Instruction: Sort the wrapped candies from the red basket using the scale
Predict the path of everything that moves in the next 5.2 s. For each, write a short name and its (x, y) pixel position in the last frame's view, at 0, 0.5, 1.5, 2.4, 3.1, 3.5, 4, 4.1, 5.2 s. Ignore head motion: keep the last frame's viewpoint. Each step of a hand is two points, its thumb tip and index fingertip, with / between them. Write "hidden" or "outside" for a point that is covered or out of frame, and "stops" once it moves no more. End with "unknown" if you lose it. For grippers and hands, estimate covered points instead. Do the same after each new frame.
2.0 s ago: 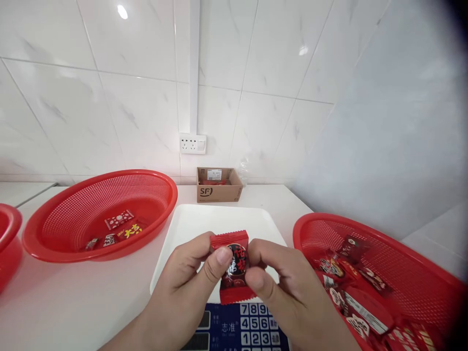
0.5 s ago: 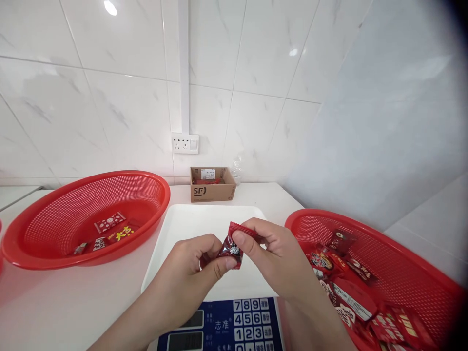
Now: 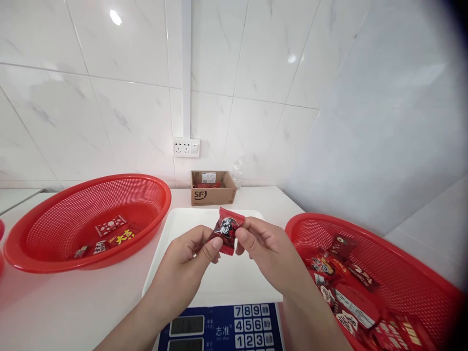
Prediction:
small red and black candy: (227, 231) (215, 243) (219, 260) stops
red candy with white dots: hidden hidden hidden hidden (255, 264) (238, 254) (240, 286) (242, 280) (240, 338)
dark maroon candy: hidden hidden hidden hidden (291, 283) (290, 284) (329, 333) (357, 322) (306, 329)
left hand: (221, 238)/(223, 253) (214, 232)/(215, 241) (199, 222)/(188, 195) (214, 234)/(208, 209) (253, 282)/(259, 275) (228, 256)/(235, 267) (222, 277)/(242, 297) (226, 298)/(248, 298) outside/(247, 269)
right hand: (235, 226)/(231, 241) (218, 249)/(213, 243) (351, 314)/(328, 267) (331, 303)/(314, 274) (256, 306)/(260, 288) (247, 288)/(257, 301) outside (279, 330)/(288, 346) (242, 332)/outside

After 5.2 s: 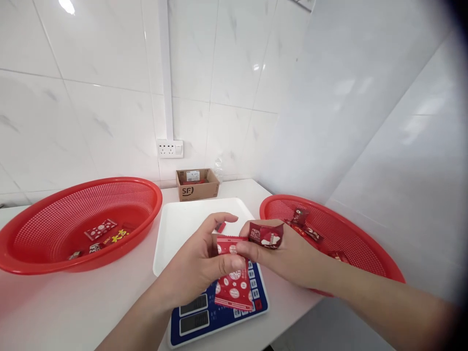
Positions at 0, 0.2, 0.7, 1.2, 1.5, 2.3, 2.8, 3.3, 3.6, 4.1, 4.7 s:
red candy with white dots: (234, 274) (239, 248) (234, 234) (239, 252) (239, 252) (240, 251) (230, 237) (227, 222) (232, 217) stops
dark maroon candy: (266, 235) (282, 226) (293, 224) (291, 226) (295, 232) (292, 230) (254, 225) (235, 232) (223, 234) (228, 238) (234, 242)
left hand: (243, 255)/(235, 224) (240, 243)/(241, 235) (221, 223)/(217, 250) (226, 236)/(217, 262) (225, 233)/(218, 257) (223, 232)/(214, 258) (191, 202)/(194, 226) (204, 209)/(203, 232) (233, 238)/(233, 230) (226, 225)/(225, 240) (239, 238)/(235, 247)
right hand: (235, 245)/(249, 258) (245, 225)/(259, 240) (254, 227)/(266, 245) (257, 231)/(266, 247) (255, 232)/(274, 254) (256, 233)/(274, 256) (245, 227)/(246, 230) (229, 238)/(221, 231) (222, 240)/(220, 236) (229, 243)/(237, 262) (234, 251)/(245, 267)

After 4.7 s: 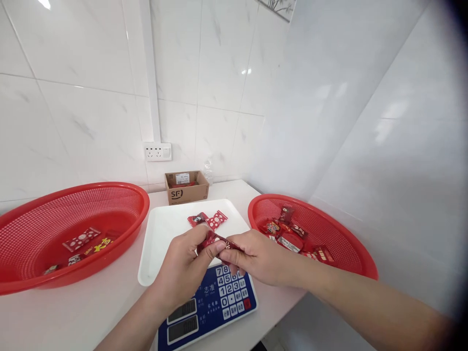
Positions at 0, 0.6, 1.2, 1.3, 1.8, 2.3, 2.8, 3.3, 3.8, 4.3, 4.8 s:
large red packet with gold emblem: hidden hidden (287, 220) (284, 217) (229, 234) (203, 214) (206, 210) (205, 208) (205, 212) (211, 210) (214, 214)
left hand: (222, 239)/(219, 249) (208, 229)/(207, 220) (212, 231)/(211, 224) (213, 231)/(213, 224) (209, 224)/(215, 236) (179, 207)/(184, 212) (185, 209)/(187, 226) (183, 209)/(188, 224) (182, 207)/(195, 218) (190, 214)/(200, 231) (212, 229)/(216, 242)
right hand: (218, 252)/(229, 268) (286, 250)/(280, 228) (291, 223)/(285, 212) (291, 212)/(283, 204) (238, 224)/(230, 211) (215, 204)/(215, 217) (220, 194)/(226, 204) (221, 190)/(223, 202) (218, 202)/(228, 213) (223, 192)/(225, 203) (224, 192)/(227, 202)

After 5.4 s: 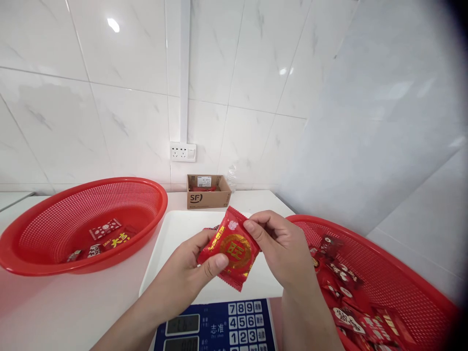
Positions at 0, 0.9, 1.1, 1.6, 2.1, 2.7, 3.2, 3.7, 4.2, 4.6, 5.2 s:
large red packet with gold emblem: (233, 250) (230, 252) (222, 254) (220, 247) (222, 255) (208, 233) (218, 222) (214, 224) (213, 231) (209, 228) (203, 243)
left hand: (228, 253)/(234, 241) (223, 239)/(231, 230) (212, 230)/(221, 228) (209, 229)/(218, 222) (214, 233)/(224, 225) (190, 221)/(198, 212) (213, 230)/(211, 213) (194, 220)/(203, 210) (195, 219)/(203, 212) (220, 241)/(218, 210) (187, 218)/(223, 229)
right hand: (247, 220)/(247, 231) (240, 223)/(241, 232) (237, 224)/(235, 235) (228, 235)/(220, 233) (231, 228)/(225, 234) (224, 237)/(217, 228) (234, 225)/(229, 212) (230, 231)/(234, 248) (223, 236)/(214, 227) (217, 242)/(212, 217) (213, 274)/(221, 209)

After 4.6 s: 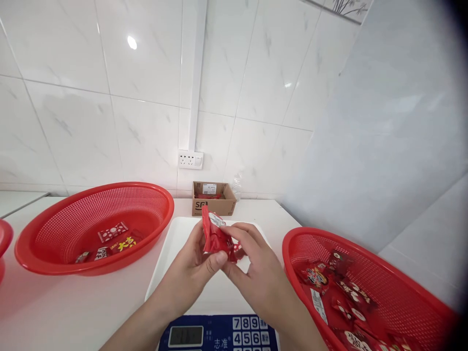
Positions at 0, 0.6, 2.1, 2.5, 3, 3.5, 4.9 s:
large red packet with gold emblem: (217, 236) (211, 251) (235, 257) (231, 256) (217, 257) (217, 255) (211, 259)
left hand: (228, 250)/(225, 219) (196, 225)/(231, 238) (217, 240)/(225, 255) (214, 235)/(221, 251) (236, 287)/(228, 283) (228, 282)/(233, 266) (214, 262)/(212, 247)
right hand: (224, 250)/(220, 225) (221, 283)/(230, 218) (258, 228)/(255, 250) (255, 228)/(251, 247) (262, 226)/(259, 220) (254, 256)/(245, 247) (339, 294)/(342, 299)

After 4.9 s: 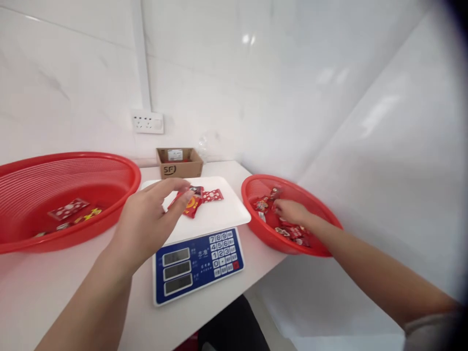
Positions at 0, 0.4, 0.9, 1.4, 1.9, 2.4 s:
small red candy with picture: (276, 210) (224, 208) (201, 206) (204, 210) (207, 213) (207, 213)
left hand: (190, 193)/(186, 188) (187, 191)/(185, 186) (180, 189)/(181, 185) (180, 188)/(182, 186) (190, 194)/(191, 190) (209, 242)/(209, 217)
right hand: (273, 209)/(274, 211) (221, 213)/(215, 200) (198, 209)/(196, 192) (177, 208)/(175, 191) (241, 233)/(235, 226) (242, 244)/(240, 250)

